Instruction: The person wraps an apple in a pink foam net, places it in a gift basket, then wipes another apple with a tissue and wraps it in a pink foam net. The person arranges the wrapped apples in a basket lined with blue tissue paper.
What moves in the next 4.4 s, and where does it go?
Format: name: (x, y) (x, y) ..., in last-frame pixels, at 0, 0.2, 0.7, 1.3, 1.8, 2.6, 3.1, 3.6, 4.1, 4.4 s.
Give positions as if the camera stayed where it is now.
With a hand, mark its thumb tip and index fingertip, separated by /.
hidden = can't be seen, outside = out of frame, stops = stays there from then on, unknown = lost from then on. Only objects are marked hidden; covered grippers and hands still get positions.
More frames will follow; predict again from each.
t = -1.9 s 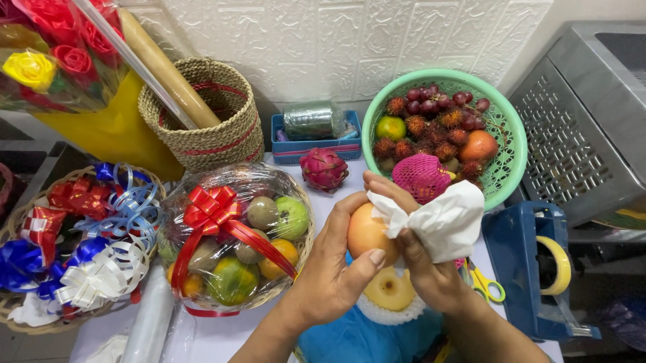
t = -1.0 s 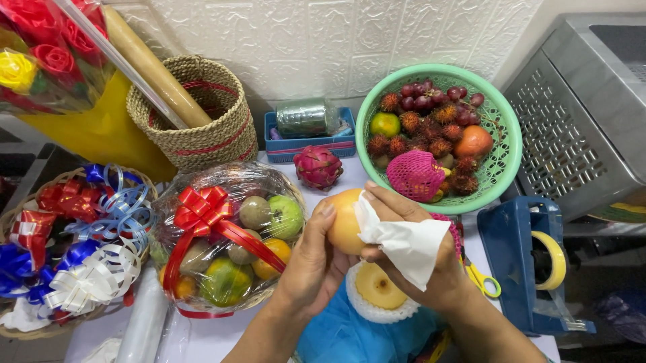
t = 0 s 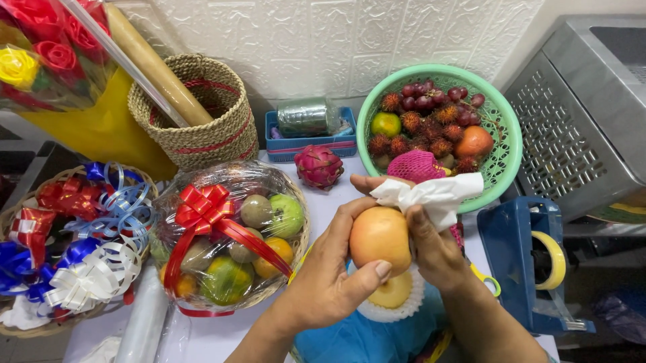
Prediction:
yellow-orange apple: (381, 241) (390, 252) (362, 218) (402, 232) (486, 146) (414, 164) (482, 155) (421, 170) (415, 171) (416, 199)
white tissue: (432, 197) (420, 184) (356, 154) (310, 209) (197, 326) (187, 332) (175, 338) stops
pink foam net: (415, 167) (415, 167) (415, 167) (415, 167) (415, 167) (385, 168) (405, 176) (353, 209) (335, 207) (344, 218)
left hand: (384, 265)/(378, 204) (388, 273)/(394, 209) (374, 248)/(353, 189) (313, 285)/(309, 233) (176, 349)/(187, 335) (211, 316)/(202, 283) (329, 228)/(320, 175) (321, 202)/(337, 172) (311, 201)/(307, 165) (320, 206)/(322, 178)
right hand: (416, 207)/(366, 182) (429, 182)/(372, 172) (407, 244)/(429, 163) (383, 274)/(415, 197) (492, 163)/(493, 115) (399, 169)/(412, 146) (533, 146)/(468, 124) (458, 154)/(408, 150) (434, 193)/(410, 136) (432, 244)/(413, 155)

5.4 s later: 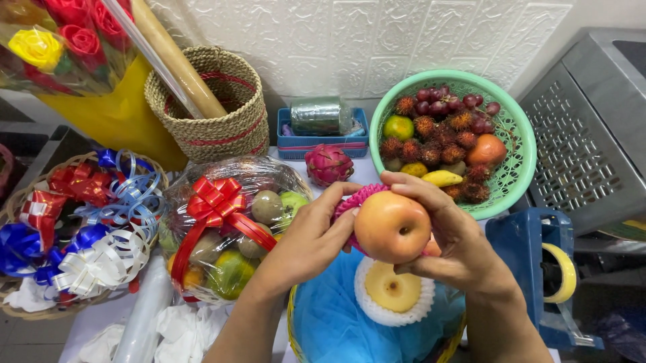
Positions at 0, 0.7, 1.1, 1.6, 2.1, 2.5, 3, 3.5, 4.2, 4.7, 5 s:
yellow-orange apple: (393, 227) (391, 217) (397, 213) (383, 210) (381, 211) (383, 213) (388, 214) (390, 214) (387, 212) (365, 195) (376, 198)
pink foam net: (354, 208) (363, 200) (369, 195) (380, 197) (376, 194) (380, 194) (381, 193) (385, 190) (383, 200) (367, 194) (377, 195)
left hand: (356, 210)/(367, 195) (356, 200)/(358, 196) (366, 207)/(367, 185) (387, 225)/(366, 177) (384, 232)/(362, 171) (390, 234)/(373, 176) (373, 213)/(372, 173) (361, 202)/(360, 184) (395, 227)/(367, 178) (359, 196)/(352, 168) (374, 205)/(358, 171)
right hand: (396, 273)/(398, 187) (399, 259)/(393, 181) (399, 252)/(400, 177) (396, 249)/(398, 175) (414, 201)/(406, 184) (417, 197)/(410, 185) (401, 233)/(396, 171) (397, 230)/(397, 174) (400, 221)/(395, 174) (421, 211)/(414, 194) (413, 211)/(408, 201)

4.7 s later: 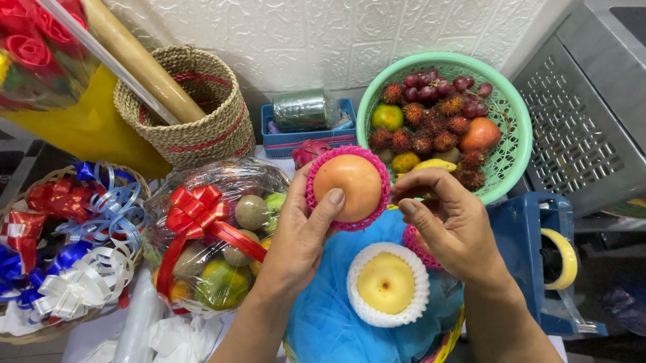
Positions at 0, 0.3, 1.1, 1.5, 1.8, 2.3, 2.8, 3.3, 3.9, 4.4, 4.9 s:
yellow-orange apple: (347, 188) (358, 191) (368, 203) (376, 218) (372, 215) (373, 217) (385, 210) (379, 213) (383, 217) (386, 203) (383, 209)
pink foam net: (347, 188) (358, 188) (366, 196) (377, 210) (370, 208) (377, 207) (381, 194) (383, 197) (383, 200) (388, 194) (380, 203)
left hand: (339, 191)/(333, 160) (354, 199)/(339, 163) (372, 219)/(348, 166) (380, 230)/(369, 169) (377, 222)/(368, 176) (379, 227)/(367, 177) (345, 201)/(346, 175) (340, 196)/(345, 184) (354, 203)/(355, 182) (346, 206)/(351, 164) (365, 213)/(350, 154)
right hand: (406, 202)/(399, 184) (398, 202)/(394, 191) (417, 196)/(414, 179) (403, 189)/(399, 184) (403, 189)/(401, 180) (402, 222)/(389, 170) (396, 226)/(390, 163) (385, 226)/(385, 160) (383, 219)/(376, 172) (396, 206)/(397, 148) (389, 212)/(382, 165)

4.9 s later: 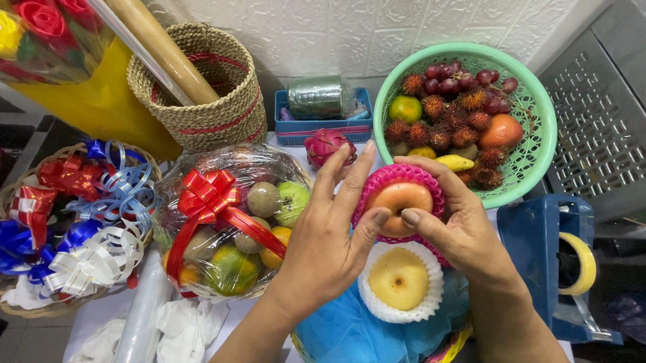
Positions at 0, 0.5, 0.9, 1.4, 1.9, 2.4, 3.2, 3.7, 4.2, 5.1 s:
yellow-orange apple: (400, 207) (382, 193) (374, 191) (376, 198) (369, 190) (369, 190) (383, 207) (351, 216) (330, 258) (260, 326)
pink foam net: (399, 201) (382, 190) (372, 187) (376, 195) (369, 190) (369, 189) (382, 202) (351, 207) (330, 250) (261, 316)
left hand: (384, 211)/(370, 148) (376, 198)/(363, 145) (377, 202)/(357, 148) (386, 211)/(362, 160) (377, 200)/(358, 160) (382, 204)/(351, 150) (395, 218)/(376, 167) (363, 228)/(341, 162) (341, 272)/(318, 192) (263, 329)/(260, 293)
right hand: (407, 210)/(401, 161) (417, 211)/(409, 153) (414, 202)/(404, 200) (415, 202)/(417, 214) (405, 216)/(417, 218) (400, 215)/(414, 232) (421, 199)/(419, 181) (477, 175)/(477, 155) (444, 203)/(438, 178) (402, 274)/(385, 241)

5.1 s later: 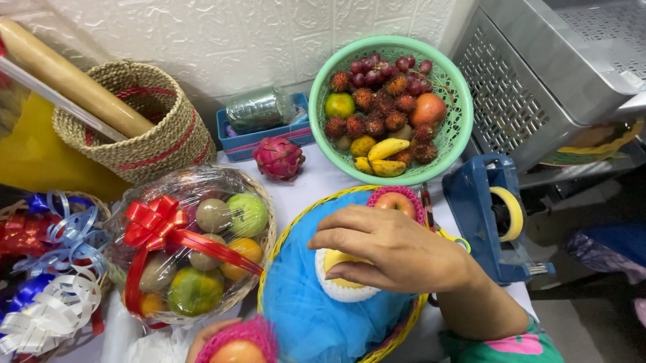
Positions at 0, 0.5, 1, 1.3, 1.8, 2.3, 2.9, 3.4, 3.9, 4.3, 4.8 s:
yellow-orange apple: (238, 354) (231, 348) (220, 340) (267, 278) (309, 229) (322, 242) (291, 220) (286, 222) (290, 218) (309, 226) (307, 222)
pink foam net: (238, 344) (231, 337) (218, 325) (265, 265) (307, 224) (319, 237) (288, 216) (284, 216) (289, 220) (309, 225) (305, 223)
right hand: (329, 275)/(312, 247) (327, 280)/(309, 251) (329, 267)/(312, 234) (353, 264)/(329, 200) (334, 250)/(323, 165) (349, 217)/(318, 191) (326, 232)/(322, 174) (333, 221)/(331, 193) (324, 270)/(327, 175) (311, 263)/(298, 195) (322, 289)/(310, 185)

